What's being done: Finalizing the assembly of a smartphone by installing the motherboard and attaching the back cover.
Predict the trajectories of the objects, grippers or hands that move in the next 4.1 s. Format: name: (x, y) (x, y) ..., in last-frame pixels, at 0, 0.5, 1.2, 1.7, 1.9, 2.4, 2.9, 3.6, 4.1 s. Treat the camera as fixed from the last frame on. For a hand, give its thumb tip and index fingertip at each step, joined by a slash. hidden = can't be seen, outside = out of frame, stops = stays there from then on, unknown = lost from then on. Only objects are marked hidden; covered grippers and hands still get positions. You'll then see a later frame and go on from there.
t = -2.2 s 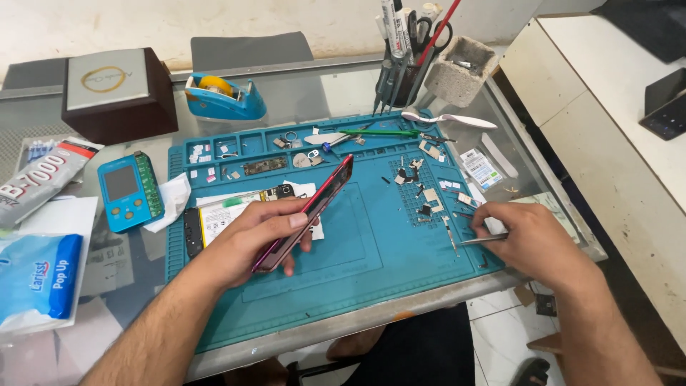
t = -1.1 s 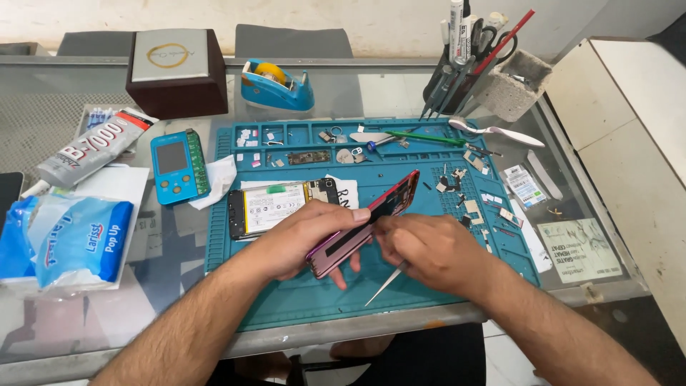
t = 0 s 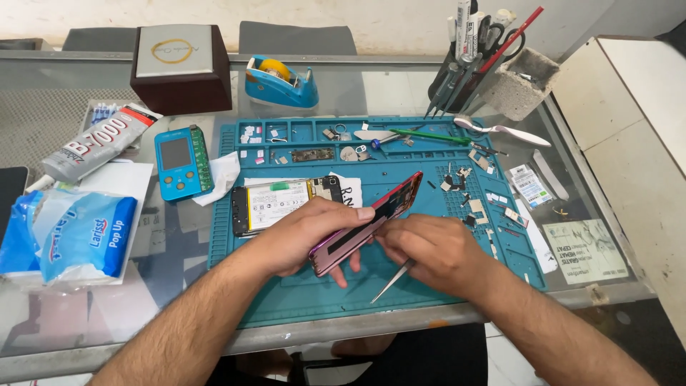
metal tweezers: (394, 279) (390, 281) (401, 286) (454, 273) (519, 246) (535, 248) (528, 239) (535, 233) (532, 238)
right hand: (380, 242)/(382, 246) (384, 245)/(375, 246) (386, 248)/(380, 242) (418, 235)/(406, 226) (478, 212)/(478, 205) (520, 248)/(513, 225) (521, 243)/(511, 223) (517, 242)/(513, 223) (519, 244)/(512, 233)

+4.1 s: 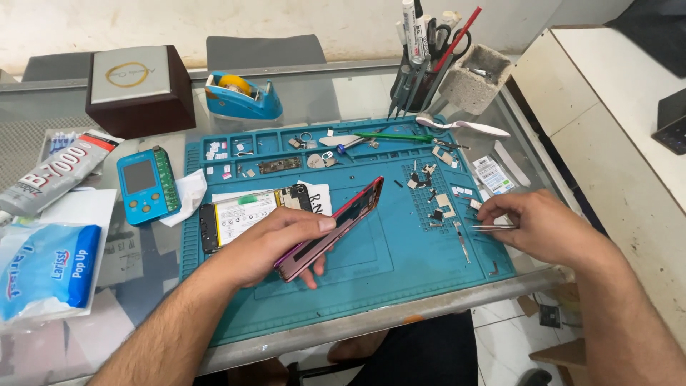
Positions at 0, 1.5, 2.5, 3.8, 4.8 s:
red phone back cover: (332, 229) (332, 232) (328, 232) (326, 211) (307, 213)
metal tweezers: (496, 226) (367, 273) (373, 282) (361, 269) (361, 269)
left hand: (332, 224)/(334, 252) (332, 224)/(335, 258) (327, 224)/(335, 257) (318, 225)/(326, 201) (326, 222)/(307, 202)
right hand: (485, 234)/(478, 223) (373, 237)/(357, 229) (371, 239)/(357, 232) (368, 196)/(343, 191) (373, 219)/(352, 189)

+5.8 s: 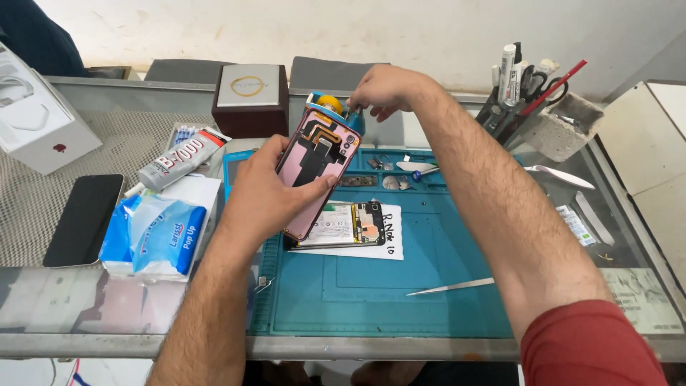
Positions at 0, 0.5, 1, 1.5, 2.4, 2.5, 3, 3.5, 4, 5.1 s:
red phone back cover: (315, 168) (307, 166) (311, 166) (325, 171) (344, 177) (344, 175) (347, 176) (345, 180) (353, 187) (309, 159)
left hand: (334, 180)/(301, 168) (328, 175)/(291, 163) (328, 175)/(297, 155) (349, 177)/(325, 163) (368, 171)/(348, 164) (370, 170)/(350, 163) (373, 174)/(353, 166) (375, 175)/(354, 165) (373, 180)/(364, 170) (338, 152)/(313, 146)
right hand: (345, 103)/(353, 111) (359, 103)/(361, 110) (368, 114)/(363, 110) (406, 98)/(403, 96) (388, 178)/(373, 171) (386, 178)/(372, 171) (383, 180)/(367, 170) (375, 184)/(361, 170) (383, 182)/(368, 180) (386, 116)/(387, 103)

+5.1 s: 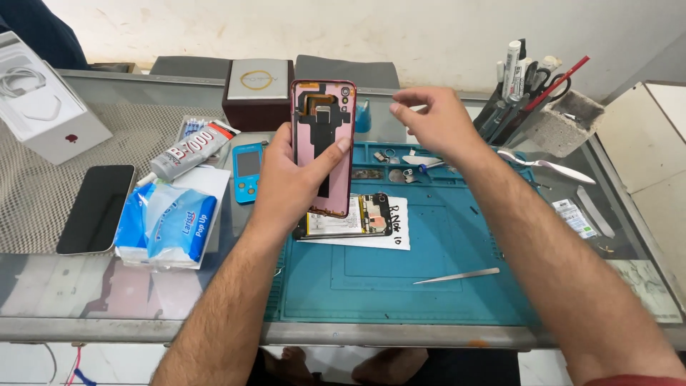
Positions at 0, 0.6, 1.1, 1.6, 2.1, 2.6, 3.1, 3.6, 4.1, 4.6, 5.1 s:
red phone back cover: (323, 147) (315, 140) (322, 145) (333, 154) (353, 172) (377, 184) (375, 185) (382, 196) (383, 202) (383, 208) (370, 177)
left hand: (351, 139)/(326, 135) (343, 136)/(313, 132) (349, 142)/(319, 140) (359, 149)/(337, 146) (383, 154)/(364, 160) (409, 167)/(387, 177) (410, 168)/(389, 176) (411, 177)/(397, 186) (404, 179)/(400, 189) (400, 187)/(394, 198) (379, 149)/(382, 156)
right hand: (394, 109)/(395, 97) (353, 97)/(360, 100) (369, 102)/(368, 100) (383, 118)/(385, 114) (418, 162)/(418, 148) (415, 169)/(410, 157) (409, 171)/(399, 159) (412, 165)/(396, 153) (406, 175)/(400, 163) (404, 178)/(406, 162) (402, 173)/(389, 162)

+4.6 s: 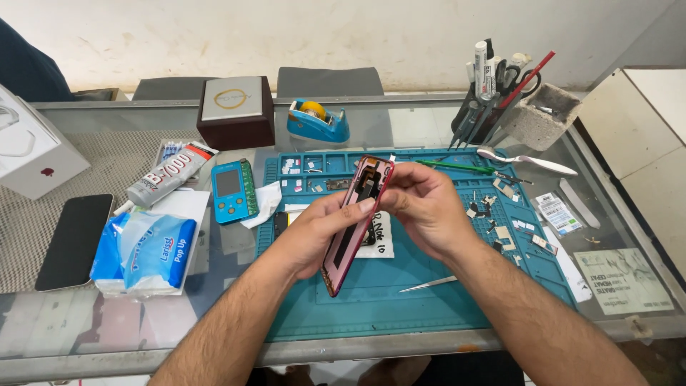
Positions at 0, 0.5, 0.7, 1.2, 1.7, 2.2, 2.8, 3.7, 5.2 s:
red phone back cover: (356, 223) (340, 193) (346, 181) (417, 173) (409, 189) (419, 183) (437, 169) (429, 170) (434, 174)
opened phone body with battery: (322, 228) (322, 228) (322, 228) (322, 228) (338, 227) (337, 230) (341, 194) (349, 191) (352, 205)
left hand: (370, 201)/(367, 212) (345, 166)/(352, 171) (355, 177)/(345, 160) (333, 236)/(326, 187) (327, 254)/(326, 206) (336, 257)/(326, 207) (354, 206)/(341, 181) (326, 181)/(341, 150) (344, 212)/(355, 174)
right hand: (374, 192)/(376, 175) (373, 187)/(361, 175) (347, 216)/(343, 193) (428, 202)/(415, 178) (426, 215)/(407, 191) (445, 180)/(404, 172) (470, 163)/(425, 153) (460, 166)/(414, 171) (464, 168)/(419, 175)

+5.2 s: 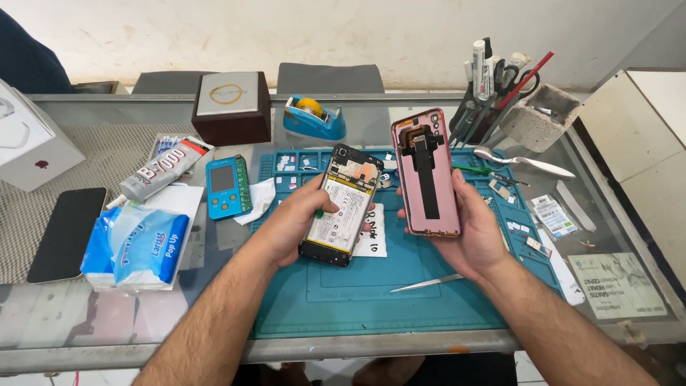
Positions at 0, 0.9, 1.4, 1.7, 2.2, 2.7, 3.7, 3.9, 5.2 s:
red phone back cover: (427, 174) (425, 170) (447, 171) (456, 163) (455, 160) (461, 162) (376, 188) (347, 212) (351, 225)
opened phone body with battery: (340, 205) (330, 220) (341, 228) (348, 228) (343, 228) (362, 239) (360, 248) stops
white paper with handwriting: (370, 233) (370, 233) (370, 233) (370, 233) (370, 233) (389, 252) (402, 265) stops
left hand: (335, 211)/(348, 172) (330, 228)/(338, 180) (348, 238)/(348, 197) (359, 258)/(361, 202) (350, 260)/(338, 207) (371, 272)/(361, 213) (338, 212)/(353, 195) (295, 204)/(317, 201) (344, 243)/(342, 212)
right hand: (457, 168)/(412, 175) (454, 166)/(411, 171) (480, 167)/(427, 171) (490, 158)/(436, 161) (488, 156)/(439, 161) (494, 156)/(443, 161) (411, 213)/(419, 205) (391, 254)/(416, 166) (439, 206)/(439, 198)

